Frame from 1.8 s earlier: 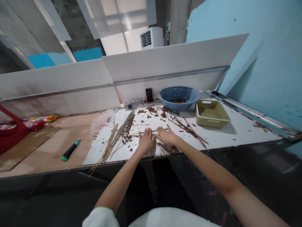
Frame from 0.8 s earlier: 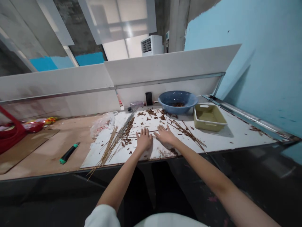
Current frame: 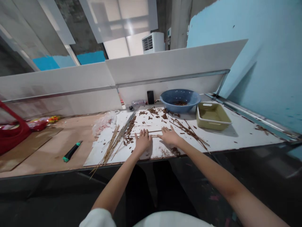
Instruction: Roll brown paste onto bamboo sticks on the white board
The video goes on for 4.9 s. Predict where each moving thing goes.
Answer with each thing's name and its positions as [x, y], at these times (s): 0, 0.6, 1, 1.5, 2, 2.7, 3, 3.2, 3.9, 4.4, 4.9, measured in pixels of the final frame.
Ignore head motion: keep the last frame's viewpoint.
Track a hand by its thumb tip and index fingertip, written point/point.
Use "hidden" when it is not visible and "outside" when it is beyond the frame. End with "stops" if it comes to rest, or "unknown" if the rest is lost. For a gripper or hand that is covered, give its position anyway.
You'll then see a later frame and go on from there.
left hand: [150, 135]/[147, 129] [148, 132]/[145, 127] [147, 134]/[145, 127] [147, 134]/[144, 129] [146, 136]/[143, 130] [145, 140]/[142, 134] [146, 139]/[143, 130] [146, 140]/[142, 130] [146, 140]/[143, 134] [152, 136]/[150, 129] [151, 135]/[149, 128]
right hand: [157, 135]/[158, 129] [158, 133]/[161, 126] [159, 135]/[160, 128] [161, 135]/[164, 128] [162, 136]/[166, 128] [169, 135]/[174, 130] [175, 125]/[174, 127] [175, 122]/[175, 117] [171, 122]/[172, 113] [155, 135]/[155, 129] [155, 137]/[154, 129]

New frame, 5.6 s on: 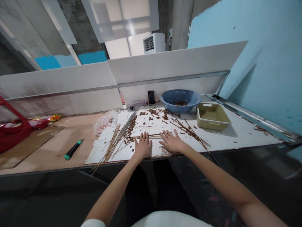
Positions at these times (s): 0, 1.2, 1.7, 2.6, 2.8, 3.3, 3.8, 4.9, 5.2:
left hand: [150, 138]/[148, 131] [147, 135]/[147, 129] [142, 137]/[144, 133] [146, 136]/[148, 132] [147, 136]/[148, 135] [148, 136]/[149, 137] [146, 136]/[147, 137] [124, 128]/[118, 123] [121, 129]/[115, 123]
right hand: [159, 140]/[158, 132] [161, 137]/[162, 129] [162, 136]/[161, 130] [161, 137]/[159, 136] [161, 138]/[159, 136] [163, 138]/[162, 138] [168, 138]/[166, 138] [165, 136]/[162, 131] [165, 136]/[162, 131]

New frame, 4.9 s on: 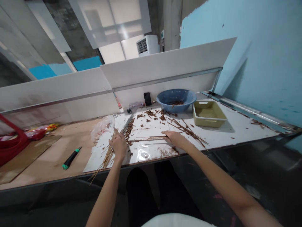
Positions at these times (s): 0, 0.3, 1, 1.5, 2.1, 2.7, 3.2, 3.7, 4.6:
left hand: [122, 134]/[115, 129] [119, 134]/[112, 129] [124, 137]/[124, 132] [140, 138]/[143, 132] [152, 141]/[151, 132] [151, 139]/[150, 131] [152, 140]/[150, 132] [151, 140]/[149, 133] [150, 139]/[148, 133]
right hand: [163, 138]/[160, 133] [163, 138]/[160, 133] [161, 136]/[158, 131] [154, 137]/[154, 131] [151, 138]/[153, 131] [152, 138]/[153, 130] [153, 140]/[153, 131] [154, 142]/[153, 135] [154, 141]/[154, 133]

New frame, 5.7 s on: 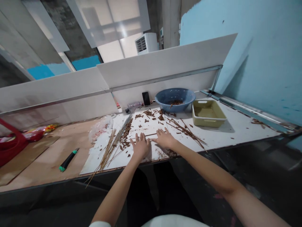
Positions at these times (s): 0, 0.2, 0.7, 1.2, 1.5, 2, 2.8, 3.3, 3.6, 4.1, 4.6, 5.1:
left hand: [148, 140]/[146, 134] [147, 142]/[146, 136] [147, 140]/[145, 135] [147, 138]/[144, 132] [150, 145]/[147, 136] [154, 146]/[153, 134] [153, 144]/[152, 135] [153, 141]/[151, 133] [153, 139]/[151, 133] [153, 141]/[151, 134] [151, 140]/[149, 133] [151, 137]/[149, 130]
right hand: [153, 140]/[154, 132] [153, 142]/[155, 134] [152, 141]/[153, 133] [154, 141]/[154, 133] [153, 144]/[154, 135] [149, 140]/[151, 134] [153, 144]/[154, 135] [155, 144]/[153, 135] [158, 143]/[154, 136] [159, 146]/[155, 138] [161, 144]/[156, 140] [160, 141]/[157, 135]

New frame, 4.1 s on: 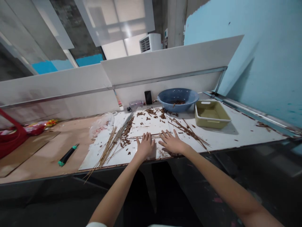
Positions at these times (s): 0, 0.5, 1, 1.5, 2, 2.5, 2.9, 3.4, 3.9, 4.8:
left hand: [153, 138]/[151, 132] [151, 138]/[150, 131] [152, 135]/[149, 128] [151, 131]/[149, 125] [151, 132]/[148, 126] [153, 134]/[152, 127] [154, 138]/[154, 130] [152, 135]/[152, 129] [151, 134]/[150, 127] [150, 135]/[149, 129]
right hand: [159, 144]/[156, 136] [162, 142]/[157, 138] [161, 139]/[158, 133] [160, 135]/[157, 131] [163, 134]/[158, 131] [161, 136]/[156, 131] [156, 138]/[154, 131] [155, 137]/[156, 129] [154, 134]/[158, 126] [156, 137]/[158, 128]

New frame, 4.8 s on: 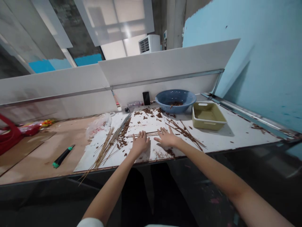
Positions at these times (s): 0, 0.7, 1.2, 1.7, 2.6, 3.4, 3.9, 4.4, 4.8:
right hand: [154, 138]/[155, 129] [155, 134]/[157, 127] [154, 136]/[158, 127] [154, 137]/[158, 128] [157, 139]/[161, 129] [159, 137]/[162, 128] [159, 138]/[162, 129] [159, 139]/[162, 129] [154, 141]/[154, 130]

